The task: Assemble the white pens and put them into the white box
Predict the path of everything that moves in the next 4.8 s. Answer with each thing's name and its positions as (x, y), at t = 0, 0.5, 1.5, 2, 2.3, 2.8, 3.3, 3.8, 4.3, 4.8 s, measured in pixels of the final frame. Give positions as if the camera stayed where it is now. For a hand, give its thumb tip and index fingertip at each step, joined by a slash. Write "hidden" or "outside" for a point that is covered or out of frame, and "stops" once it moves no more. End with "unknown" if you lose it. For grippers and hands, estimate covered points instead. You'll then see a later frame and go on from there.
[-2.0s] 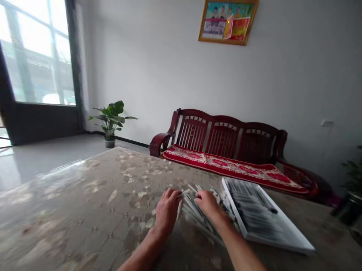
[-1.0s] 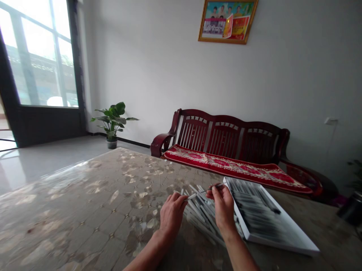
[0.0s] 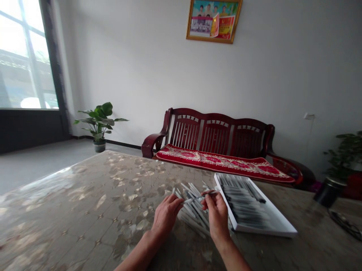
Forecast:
white pen: (187, 202) (186, 202) (181, 205) (186, 208) (187, 208) (188, 208) (191, 211) (176, 198) (177, 202) (179, 204)
white pen cap: hidden hidden hidden hidden hidden hidden hidden hidden (211, 205) (202, 207)
left hand: (182, 204)/(184, 204) (182, 204)/(185, 204) (184, 206)/(185, 203) (185, 209)/(188, 210) (185, 209)/(189, 209) (185, 210)/(189, 210) (187, 214)/(189, 214) (180, 195)/(179, 199) (184, 200)/(180, 201) (186, 202)/(182, 204)
right hand: (207, 193)/(205, 194) (207, 193)/(206, 194) (223, 211)/(217, 212) (205, 206)/(201, 203) (201, 206)/(201, 205) (200, 208)/(197, 207) (200, 210)/(198, 215) (230, 221)/(222, 221) (213, 203)/(213, 203) (204, 205)/(204, 207)

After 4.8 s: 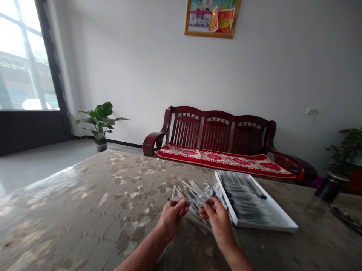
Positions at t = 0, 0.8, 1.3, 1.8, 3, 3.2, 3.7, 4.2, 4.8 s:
white pen: (180, 201) (182, 201) (193, 201) (247, 190) hidden hidden hidden hidden hidden
white pen: hidden hidden hidden hidden hidden (174, 191) (165, 192) (165, 194) (180, 191)
thin pen refill: hidden hidden hidden hidden hidden hidden hidden (195, 193) (204, 190)
left hand: (187, 199)/(183, 201) (190, 203)/(186, 202) (193, 205)/(188, 199) (170, 193)/(168, 190) (182, 204)/(189, 200) (177, 193)/(179, 194) (172, 188)/(172, 193) (175, 188)/(173, 194) (178, 196)/(181, 193)
right hand: (204, 202)/(205, 204) (203, 204)/(204, 207) (208, 202)/(204, 201) (254, 192)/(250, 192) (189, 208)/(190, 216) (194, 194)/(193, 197) (194, 197)/(194, 191) (198, 196)/(195, 196) (210, 192)/(206, 192)

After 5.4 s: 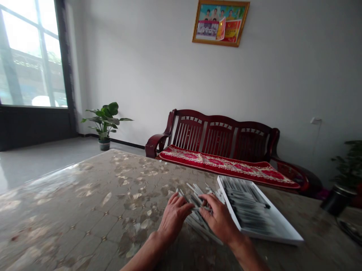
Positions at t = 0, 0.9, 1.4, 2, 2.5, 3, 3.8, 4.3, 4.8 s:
white pen: (187, 204) (179, 200) (180, 201) (183, 203) (182, 202) (183, 203) (187, 206) stops
left hand: (193, 212)/(197, 208) (178, 199)/(179, 200) (182, 199)/(183, 201) (185, 200)/(184, 204) (184, 201)/(183, 202) (187, 201)/(184, 203) (189, 203)/(186, 205) stops
right hand: (203, 208)/(197, 198) (225, 207)/(221, 207) (230, 211)/(225, 215) (203, 205)/(201, 204) (199, 207)/(199, 207) (199, 207)/(197, 208) (201, 208)/(198, 211) (200, 208)/(199, 215) (202, 206)/(200, 216)

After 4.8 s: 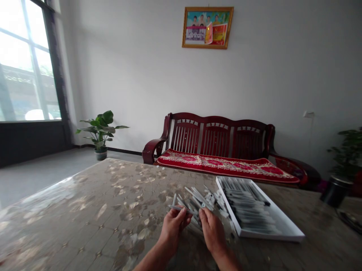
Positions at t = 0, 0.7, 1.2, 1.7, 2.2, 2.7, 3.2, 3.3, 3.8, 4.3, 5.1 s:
white pen: (185, 211) (195, 206) (176, 196) (176, 201) (179, 204) (188, 207) (243, 191) hidden hidden hidden hidden
left hand: (189, 208)/(184, 209) (188, 207)/(181, 196) (182, 201)/(180, 204) (180, 198)/(177, 203) (185, 203)/(182, 205) (190, 207)/(187, 208) (180, 200)/(176, 200) (180, 200)/(176, 200) (179, 202)/(175, 201) (171, 201)/(170, 199) (183, 209)/(187, 204)
right hand: (201, 209)/(200, 221) (209, 203)/(209, 220) (224, 209)/(218, 207) (222, 209)/(217, 208) (202, 210)/(197, 208) (201, 215)/(196, 213) (243, 192)/(240, 192) (249, 192)/(246, 192) (253, 189)/(248, 188) (244, 186)/(240, 185) (205, 212)/(205, 216)

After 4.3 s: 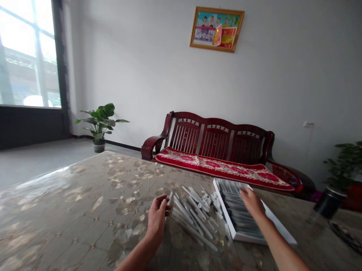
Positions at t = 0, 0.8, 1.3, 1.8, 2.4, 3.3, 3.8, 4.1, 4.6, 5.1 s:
white pen: (170, 200) (172, 202) (171, 197) (163, 197) (162, 199) (163, 198) (172, 200) (169, 201) (172, 202) (175, 204)
small pen tip: hidden hidden hidden hidden hidden hidden hidden hidden (207, 202) (191, 206)
left hand: (168, 199)/(167, 197) (179, 208)/(184, 204) (176, 200)/(177, 202) (169, 194)/(168, 198) (165, 197)/(166, 198) (167, 196)/(167, 199) (171, 200)/(171, 201) (171, 200)/(171, 200) (174, 201)/(174, 202) (178, 203)/(176, 205)
right hand: (240, 190)/(237, 189) (201, 213)/(200, 216) (198, 209)/(196, 210) unknown

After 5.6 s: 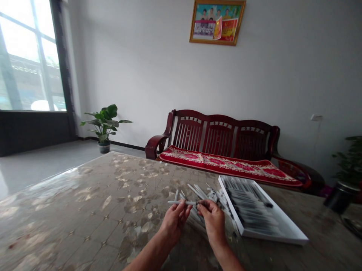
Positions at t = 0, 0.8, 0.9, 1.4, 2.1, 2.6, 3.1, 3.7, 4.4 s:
white pen: (182, 202) (184, 204) (184, 204) (184, 204) (191, 203) (192, 214) (179, 200) (180, 199) (185, 206)
left hand: (185, 201)/(182, 203) (189, 203)/(186, 204) (189, 203)/(186, 204) (190, 202)/(187, 204) (195, 206)/(193, 204) (195, 210)/(195, 217) (186, 199)/(185, 203) (190, 202)/(188, 203) (193, 207)/(191, 207)
right hand: (198, 203)/(198, 204) (201, 202)/(199, 214) (202, 202)/(199, 213) (199, 204)/(199, 213) (205, 199)/(206, 219) (218, 204)/(215, 208) (230, 210)/(224, 213) (205, 211)/(202, 210) (201, 213)/(198, 212)

